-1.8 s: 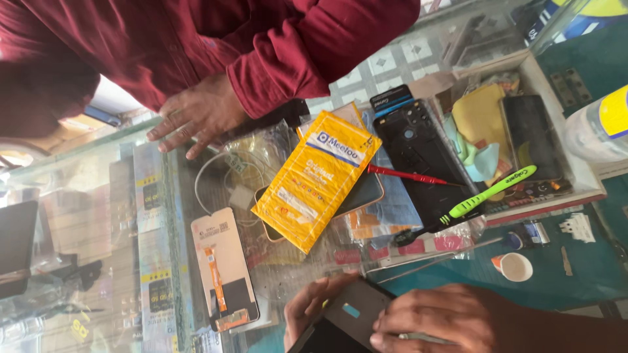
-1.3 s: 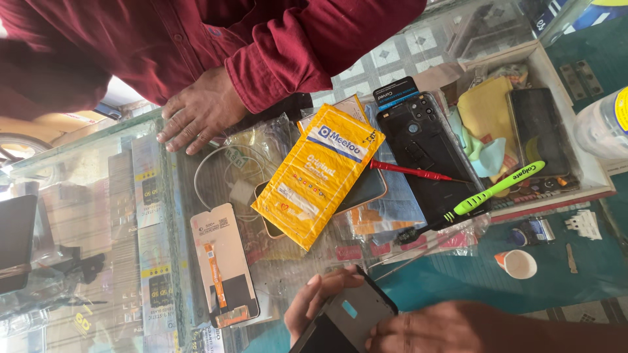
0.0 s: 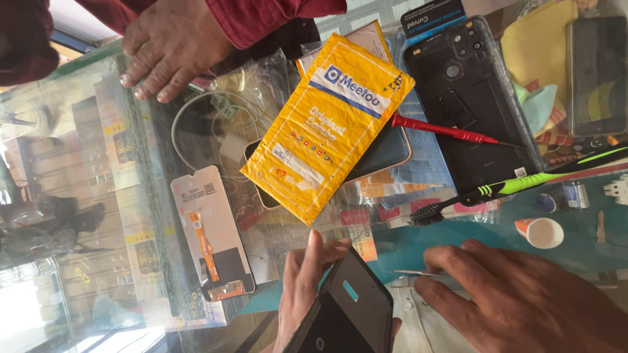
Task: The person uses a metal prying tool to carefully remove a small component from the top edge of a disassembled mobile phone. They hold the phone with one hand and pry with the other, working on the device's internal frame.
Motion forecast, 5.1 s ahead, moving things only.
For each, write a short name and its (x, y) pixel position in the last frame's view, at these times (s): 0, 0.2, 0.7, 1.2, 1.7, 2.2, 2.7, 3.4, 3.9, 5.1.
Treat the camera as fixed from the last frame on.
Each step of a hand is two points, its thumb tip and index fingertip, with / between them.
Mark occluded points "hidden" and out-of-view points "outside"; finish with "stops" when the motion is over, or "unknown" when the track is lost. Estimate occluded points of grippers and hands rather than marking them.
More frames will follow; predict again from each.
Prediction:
disassembled phone frame: (345, 312) (347, 312) (350, 314) (352, 307) (354, 316) (349, 315) (357, 318) (371, 322) (359, 320) (393, 313)
metal tweezers: (461, 276) (461, 278) (469, 278) (463, 279) (457, 289) hidden hidden hidden (450, 241) (450, 241)
left hand: (395, 313)/(310, 235) (399, 318)/(328, 265) (396, 326)/(333, 270) (354, 288)/(321, 271) (350, 289)/(324, 274) (352, 294)/(323, 274) (299, 336)/(294, 321) (326, 339)/(321, 323) (300, 317)/(306, 306) (380, 301)/(389, 254)
right hand: (458, 318)/(428, 278) (450, 333)/(422, 290) (449, 331)/(419, 295) (441, 321)/(416, 285) (436, 330)/(416, 289) (426, 324)/(403, 283) (425, 272)/(416, 252) (460, 304)/(466, 285) (598, 249)/outside (438, 279)/(419, 259)

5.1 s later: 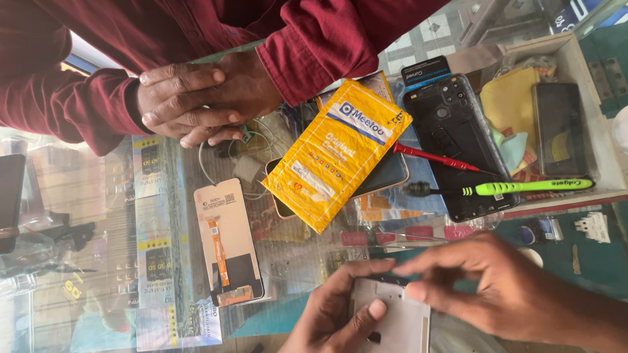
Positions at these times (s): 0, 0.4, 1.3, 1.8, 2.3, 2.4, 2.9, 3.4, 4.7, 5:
disassembled phone frame: (390, 319) (384, 321) (384, 320) (364, 319) (371, 322) (372, 322) (372, 324) (370, 326) (377, 326) (372, 324)
metal tweezers: (437, 239) (437, 239) (529, 207) (499, 236) (480, 217) (480, 219) (474, 279) (486, 303) (444, 318) (476, 303)
left hand: (379, 306)/(386, 266) (378, 305)/(371, 271) (376, 306)/(376, 263) (323, 278)/(356, 280) (332, 272)/(402, 282) (338, 274)/(403, 282) (341, 274)/(400, 280) (323, 269)/(397, 285) (341, 281)/(378, 277) (339, 279)/(393, 281)
right hand: (429, 286)/(413, 270) (475, 248)/(469, 217) (515, 221)/(511, 194) (492, 242)/(452, 226) (452, 243)/(435, 240) (447, 248)/(434, 235) (442, 290)/(445, 266) (427, 293)/(389, 279) (423, 315)/(421, 296) (411, 305)/(407, 291)

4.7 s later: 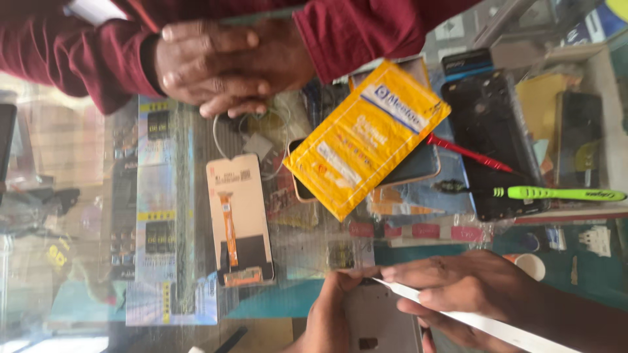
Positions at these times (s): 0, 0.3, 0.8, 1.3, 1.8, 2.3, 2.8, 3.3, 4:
metal tweezers: (476, 320) (509, 307) (516, 313) (504, 301) (475, 323) (511, 319) (507, 312) (514, 294) (467, 319)
left hand: (348, 271)/(383, 271) (350, 270)/(404, 276) (352, 271)/(409, 281) (351, 269)/(409, 279) (349, 268)/(407, 281) (356, 272)/(411, 280) (354, 269)/(407, 281) (355, 270)/(409, 281) (350, 268)/(404, 278)
right hand: (440, 314)/(448, 295) (428, 302)/(431, 288) (435, 309)/(438, 285) (426, 308)/(433, 283) (429, 312)/(425, 290) (425, 303)/(426, 281) (425, 300)/(429, 278) (431, 289)/(441, 274) (427, 312)/(425, 290)

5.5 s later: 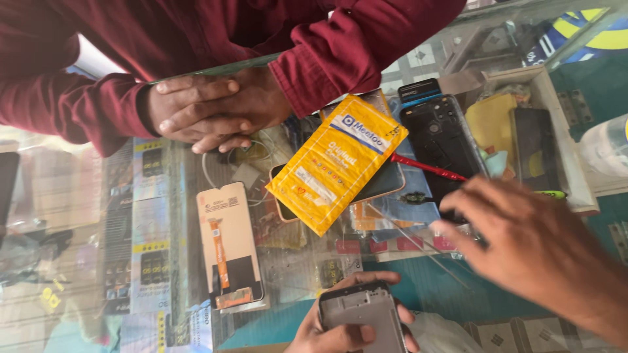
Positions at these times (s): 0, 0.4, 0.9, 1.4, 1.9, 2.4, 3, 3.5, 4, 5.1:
disassembled phone frame: (361, 320) (371, 324) (364, 325) (359, 320) (359, 319) (358, 320) (365, 311) (370, 312) (371, 314) (380, 317)
metal tweezers: (424, 247) (424, 247) (424, 247) (424, 247) (424, 247) (424, 247) (415, 233) (442, 196) (450, 224) (466, 266)
green and black toothbrush: (491, 197) (461, 264) (473, 256) (488, 266) (486, 219) (499, 233) stops
left hand: (371, 335)/(392, 273) (379, 340)/(396, 267) (365, 347)/(385, 257) (362, 340)/(381, 261) (355, 317)/(384, 263) (345, 319)/(392, 270) (365, 298)/(371, 252) (370, 300)/(378, 262) (373, 299)/(382, 261) (381, 336)/(391, 309)
right hand: (440, 234)/(450, 212) (434, 265)/(417, 250) (445, 289)/(426, 272) (440, 303)/(433, 289) (449, 227)/(454, 208) (430, 275)/(416, 250) (439, 273)/(422, 230) (416, 241)/(420, 192) (408, 253)/(422, 226) (410, 286)/(420, 259)

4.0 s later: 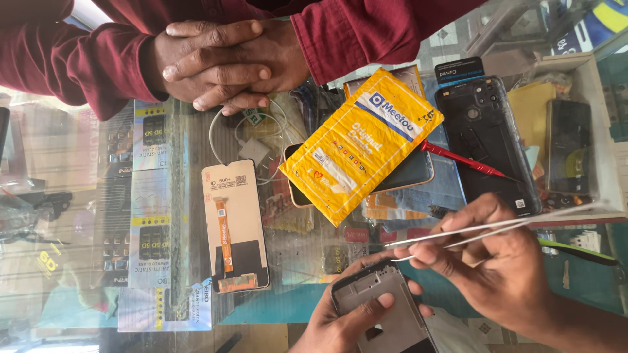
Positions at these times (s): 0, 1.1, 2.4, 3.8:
disassembled phone frame: (383, 312) (388, 313) (398, 322) (400, 318)
metal tweezers: (491, 229) (506, 279) (473, 297) (433, 319)
left hand: (388, 298)/(397, 256) (388, 332)/(400, 305) (406, 322)/(412, 294) (407, 351)/(410, 286)
right hand: (429, 252)/(448, 225) (428, 287)/(444, 261) (408, 300)/(426, 277) (451, 320)/(433, 297)

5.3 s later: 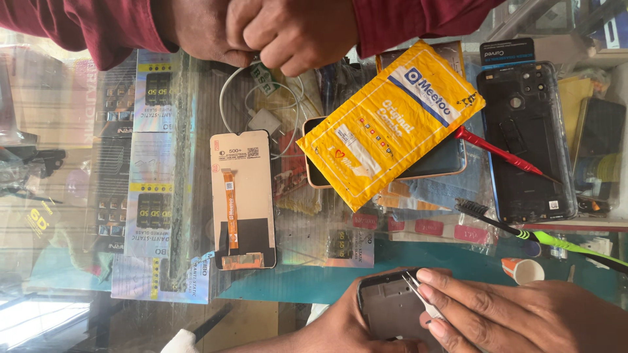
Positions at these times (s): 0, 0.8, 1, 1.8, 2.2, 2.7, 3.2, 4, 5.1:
metal tweezers: (446, 322) (420, 327) (417, 327) (540, 298) (532, 316) (524, 317) (536, 321) (523, 323) (551, 286)
left hand: (415, 352)/(432, 280) (420, 350)/(437, 280) (420, 350)/(441, 280) (416, 352)/(430, 276) (415, 351)/(429, 278) (415, 348)/(426, 275) (412, 348)/(428, 280) (417, 352)/(433, 287) (410, 337)/(403, 248)
right hand: (451, 323)/(428, 287) (439, 321)/(410, 282) (432, 331)/(406, 298) (521, 286)/(480, 281) (499, 289)/(471, 279) (454, 293)/(472, 271) (444, 300)/(477, 274) (448, 298)/(478, 272) (502, 275)/(514, 252)

